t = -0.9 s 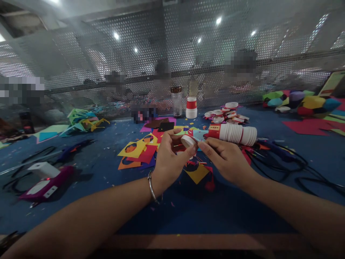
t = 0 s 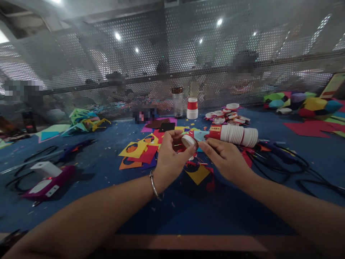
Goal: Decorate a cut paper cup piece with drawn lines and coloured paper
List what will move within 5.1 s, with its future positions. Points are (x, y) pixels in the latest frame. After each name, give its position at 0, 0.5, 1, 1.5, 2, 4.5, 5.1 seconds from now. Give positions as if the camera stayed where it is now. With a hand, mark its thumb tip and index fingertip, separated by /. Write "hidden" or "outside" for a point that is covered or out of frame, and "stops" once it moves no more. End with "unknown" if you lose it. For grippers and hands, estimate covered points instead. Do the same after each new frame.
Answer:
white paper cup base: (189, 142) (191, 144) (186, 155) (186, 154) (199, 140) (205, 166) (204, 167)
red and white paper cup wall piece: (180, 145) (182, 145) (187, 139) (180, 144) (187, 144) hidden hidden
small metal snips: (199, 142) (201, 142) (206, 135) (204, 136) (208, 137) (255, 111) (211, 139)
left hand: (198, 145)/(182, 135) (201, 148)/(183, 134) (187, 138)/(179, 129) (173, 137)/(174, 136) (177, 137)/(176, 133) unknown
right hand: (199, 143)/(211, 158) (200, 142)/(211, 158) (203, 134)/(213, 150) (196, 141)/(201, 143) (200, 140)/(204, 145) (248, 112)/(249, 115) (205, 144)/(213, 147)

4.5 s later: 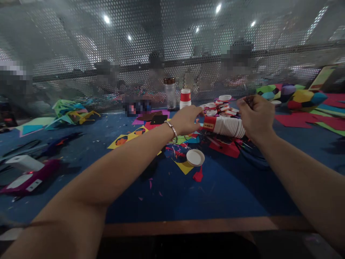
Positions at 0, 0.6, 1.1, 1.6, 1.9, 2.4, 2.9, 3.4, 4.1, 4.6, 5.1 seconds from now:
white paper cup base: (195, 157) (194, 157) (190, 142) (196, 133) (192, 130) (193, 131) (193, 132) (190, 129) stops
small metal snips: (245, 100) (201, 129) (196, 129) (205, 125) (200, 124) stops
right hand: (238, 102)/(240, 105) (195, 134)/(203, 138) (188, 133)/(195, 140) (194, 127)/(199, 133) (197, 122)/(204, 135) (195, 125)/(210, 138) (196, 125)/(213, 139) (197, 125)/(211, 139) (197, 127)/(209, 140) (197, 128)/(207, 141) (196, 129)/(203, 141)

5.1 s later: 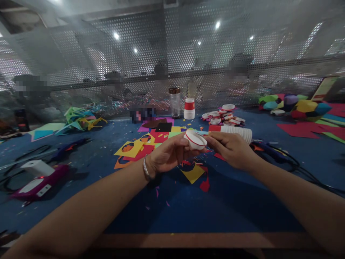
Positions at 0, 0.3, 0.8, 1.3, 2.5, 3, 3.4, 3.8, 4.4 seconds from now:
white paper cup base: (195, 139) (196, 139) (195, 139) (193, 137) (194, 139) (194, 136) (194, 137) (194, 139) (210, 159)
left hand: (190, 142)/(200, 138) (189, 141)/(200, 138) (190, 142)/(201, 138) (184, 135)/(201, 139) (189, 133)/(197, 134) (198, 140)/(191, 134) (196, 141)/(191, 135) (195, 139)/(193, 136) (205, 153)/(211, 152)
right hand: (203, 139)/(209, 150) (203, 139)/(211, 151) (204, 138)/(213, 151) (202, 137)/(213, 150) (203, 137)/(215, 149) (204, 136)/(218, 148) (204, 136)/(217, 149) (204, 138)/(216, 150) (201, 139)/(211, 152)

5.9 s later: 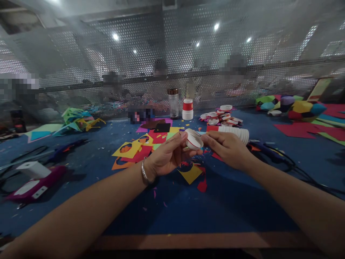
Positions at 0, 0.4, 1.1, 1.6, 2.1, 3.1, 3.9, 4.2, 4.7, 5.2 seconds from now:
left hand: (189, 132)/(195, 137) (191, 138)/(194, 138) (183, 129)/(196, 137) (188, 133)/(195, 137) (183, 129)/(197, 139) (192, 140)/(194, 135) (192, 141)/(190, 135) (194, 147)/(192, 135) stops
right hand: (200, 137)/(206, 149) (200, 138)/(208, 151) (200, 136)/(206, 150) (200, 138)/(208, 151) (200, 137)/(208, 151) (202, 136)/(211, 149) (202, 135)/(214, 149) (202, 135)/(216, 149) (202, 137)/(214, 150) (202, 137)/(213, 150)

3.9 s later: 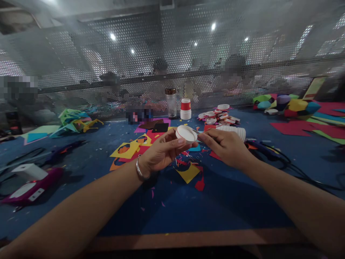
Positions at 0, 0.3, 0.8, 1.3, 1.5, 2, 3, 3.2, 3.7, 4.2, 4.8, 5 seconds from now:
white paper cup base: (187, 135) (188, 137) (188, 137) (188, 138) (188, 139) (190, 141) (189, 140) (187, 136) (190, 142) stops
left hand: (188, 141)/(187, 134) (191, 146)/(189, 135) (188, 144)/(192, 136) (188, 145)/(193, 137) (188, 145)/(192, 136) (189, 148)/(194, 138) (185, 142)/(194, 137) (182, 137)/(193, 135) (185, 141)/(195, 138) (181, 141)/(196, 141) stops

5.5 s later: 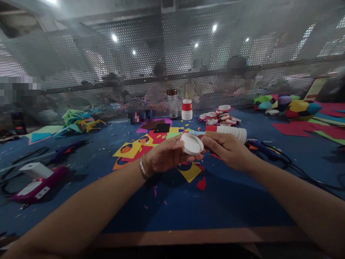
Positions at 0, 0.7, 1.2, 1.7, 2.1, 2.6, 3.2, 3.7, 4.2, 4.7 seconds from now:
white paper cup base: (192, 144) (192, 143) (188, 142) (187, 144) (185, 145) (183, 147) (189, 161) (188, 160) (188, 162) (189, 163)
small metal snips: (202, 135) (203, 134) (203, 135) (201, 136) (201, 137) (202, 137) (204, 136) (205, 137) (205, 137) (206, 143)
left hand: (186, 143)/(199, 141) (192, 147)/(196, 140) (192, 153)/(188, 136) (191, 153)/(187, 137) (189, 153)/(186, 140) (182, 153)/(184, 143) (182, 167)/(183, 165) unknown
right hand: (200, 139)/(211, 152) (202, 134)/(213, 148) (202, 130)/(208, 145) (192, 145)/(199, 148) (194, 144)/(200, 147) (197, 143)/(203, 147) (198, 140)/(204, 144) (198, 140)/(203, 144) (198, 141)/(204, 145) (198, 146)/(205, 149)

